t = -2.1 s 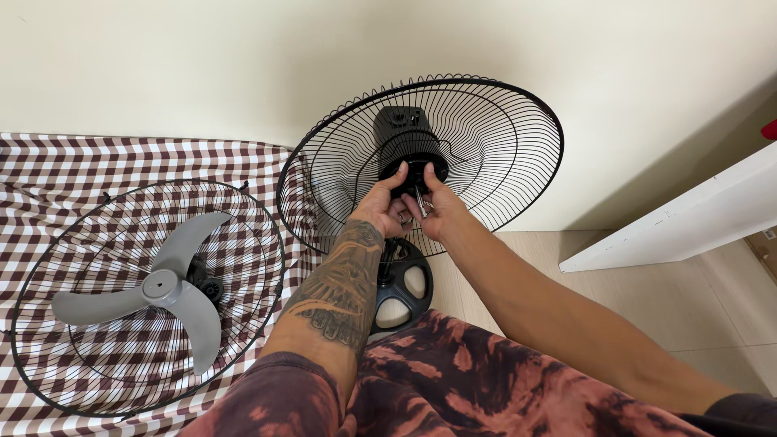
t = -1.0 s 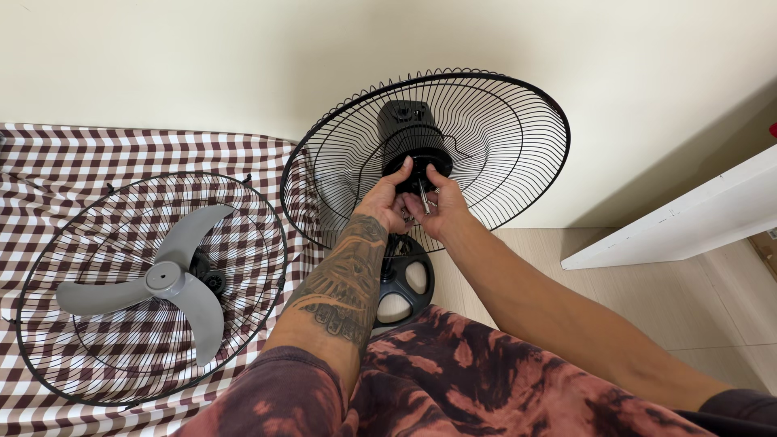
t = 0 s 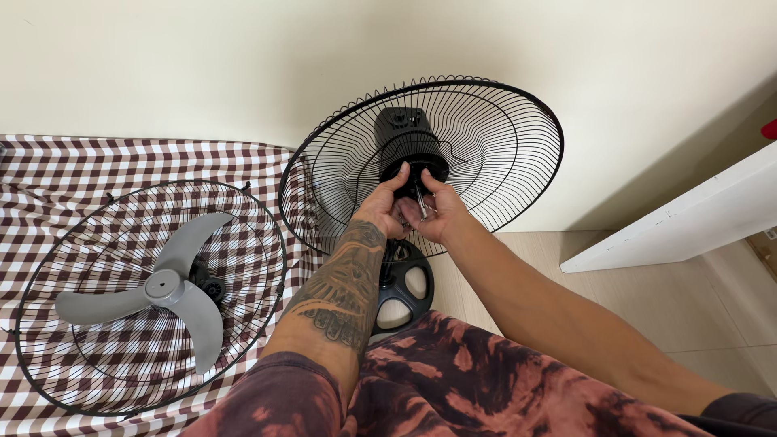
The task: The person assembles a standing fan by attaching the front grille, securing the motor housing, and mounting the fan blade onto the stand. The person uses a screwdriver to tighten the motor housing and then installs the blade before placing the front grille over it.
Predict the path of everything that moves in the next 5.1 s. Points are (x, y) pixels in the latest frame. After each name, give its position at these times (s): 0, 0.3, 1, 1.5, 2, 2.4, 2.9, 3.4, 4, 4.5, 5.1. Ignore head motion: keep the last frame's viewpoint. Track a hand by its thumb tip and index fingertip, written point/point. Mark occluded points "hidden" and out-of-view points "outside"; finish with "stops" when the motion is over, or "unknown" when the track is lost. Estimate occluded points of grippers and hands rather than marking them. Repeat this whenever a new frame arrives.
left hand: (405, 162)/(414, 184) (406, 163)/(414, 186) (406, 162)/(415, 187) (402, 163)/(403, 185) (399, 163)/(399, 186) (403, 161)/(409, 188) (405, 177)/(408, 194) (406, 202)/(403, 209) (404, 205)/(389, 206) (406, 211)/(388, 208) (402, 208)/(382, 202)
right hand: (427, 171)/(420, 190) (422, 170)/(422, 185) (436, 186)/(436, 196) (442, 215)/(439, 192) (442, 229)/(441, 224) (445, 230)/(441, 192) (420, 190)/(423, 201) (414, 192)/(412, 203) (419, 194)/(413, 204) (413, 194)/(410, 212) (414, 196)/(407, 209)

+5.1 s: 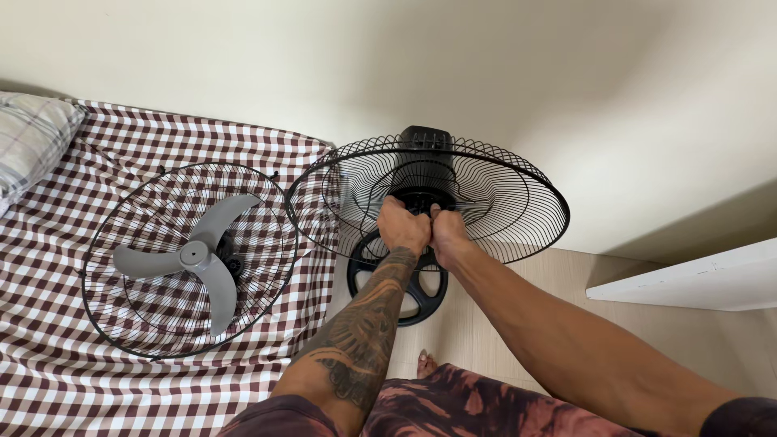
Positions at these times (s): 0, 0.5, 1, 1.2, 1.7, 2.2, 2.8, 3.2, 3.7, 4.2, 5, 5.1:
gray three-blade fan propeller: (194, 255) (194, 255) (194, 255) (194, 255) (194, 255) (194, 255) (194, 255) (203, 217) (246, 270) (389, 408) (457, 256) (459, 229)
black grille lock nut: (420, 206) (416, 207) (406, 204) (408, 200) (411, 197) (442, 174) stops
left hand: (419, 216)/(400, 206) (419, 212)/(398, 206) (410, 207)/(405, 209) (405, 210)/(399, 206) (407, 210)/(398, 206) (386, 208)/(391, 219) (288, 273)/(240, 271) (292, 273)/(244, 278) (365, 297)/(334, 279) (420, 317)/(381, 293) (422, 219)/(417, 221) (430, 215)/(426, 207)
right hand: (434, 204)/(425, 216) (433, 203)/(421, 220) (416, 193)/(421, 210) (418, 193)/(423, 213) (422, 191)/(423, 214) (428, 203)/(420, 211) (420, 226)/(410, 236) (358, 230)/(357, 241) (341, 240)/(347, 217) (383, 265)/(380, 227) (448, 239)/(447, 228) (456, 229)/(458, 213)

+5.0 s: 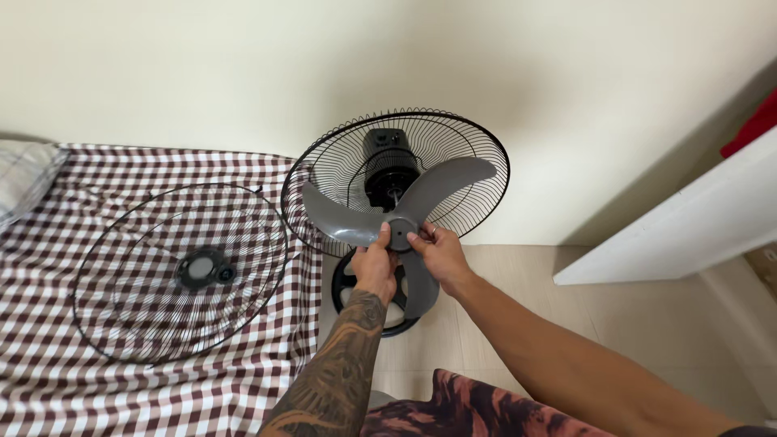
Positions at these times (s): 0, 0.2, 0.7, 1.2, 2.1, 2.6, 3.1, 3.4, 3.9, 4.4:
gray three-blade fan propeller: (399, 233) (401, 214) (406, 216) (392, 220) (387, 208) (385, 248) (410, 227) (422, 206) (401, 246) (371, 247)
left hand: (385, 225)/(382, 229) (393, 221)/(389, 215) (401, 237)/(392, 226) (390, 244)/(386, 244) (380, 215)/(384, 208) (393, 250)/(387, 230) (411, 216)/(410, 201) (393, 199)/(378, 212) (384, 212)/(403, 217) (367, 237)/(378, 217)
right hand: (409, 240)/(409, 231) (416, 230)/(417, 217) (421, 243)/(423, 225) (409, 246)/(406, 231) (424, 196)/(409, 210) (435, 226)/(437, 253) (412, 230)/(428, 199) (422, 208)/(427, 191) (415, 248)/(406, 216) (408, 261)/(405, 244)

